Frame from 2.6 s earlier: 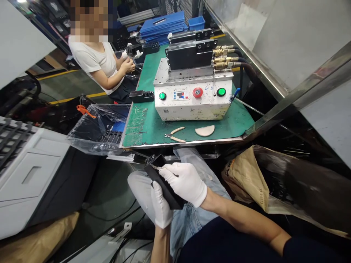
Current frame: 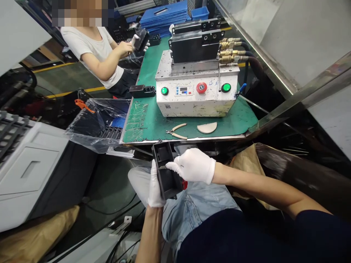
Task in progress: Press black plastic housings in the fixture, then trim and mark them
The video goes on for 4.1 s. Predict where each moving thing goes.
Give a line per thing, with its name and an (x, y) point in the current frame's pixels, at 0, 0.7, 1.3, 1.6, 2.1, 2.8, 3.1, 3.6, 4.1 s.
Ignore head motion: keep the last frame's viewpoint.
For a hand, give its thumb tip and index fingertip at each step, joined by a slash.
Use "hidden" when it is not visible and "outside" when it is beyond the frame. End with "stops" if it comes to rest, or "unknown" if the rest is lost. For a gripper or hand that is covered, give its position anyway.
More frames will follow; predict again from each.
black plastic housing: (167, 170) (158, 164) (167, 168) (168, 170) (169, 175) (161, 163) (157, 159) (144, 109) (148, 88)
cream-handled trimming knife: (171, 167) (172, 182) (173, 165) (172, 158) (177, 148) (174, 183) (183, 167) (191, 158) (205, 129)
left hand: (156, 159)/(165, 159) (147, 156)/(162, 153) (155, 159)/(163, 161) (157, 159)/(164, 163) (158, 165)/(164, 160) (151, 156)/(163, 153) (147, 153)/(159, 152) (145, 113)/(141, 104) (152, 90)/(151, 86)
right hand: (170, 167)/(179, 167) (165, 185)/(182, 184) (163, 168)/(180, 166) (163, 159)/(179, 160) (170, 145)/(180, 154) (162, 186)/(181, 178) (175, 168)/(186, 170) (190, 155)/(188, 163) (206, 130)/(203, 125)

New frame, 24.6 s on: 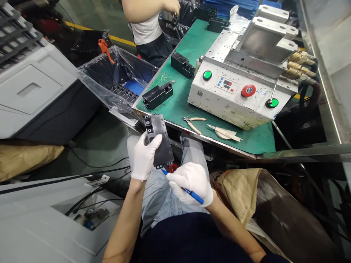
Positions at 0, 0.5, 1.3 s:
black plastic housing: (159, 141) (158, 142) (166, 149)
blue marker pen: (183, 187) (185, 184) (178, 149)
left hand: (161, 135)/(158, 133) (160, 136)/(157, 131) (170, 147)/(162, 136)
right hand: (172, 182)/(168, 176) (172, 175)/(167, 172) (167, 143)/(164, 146)

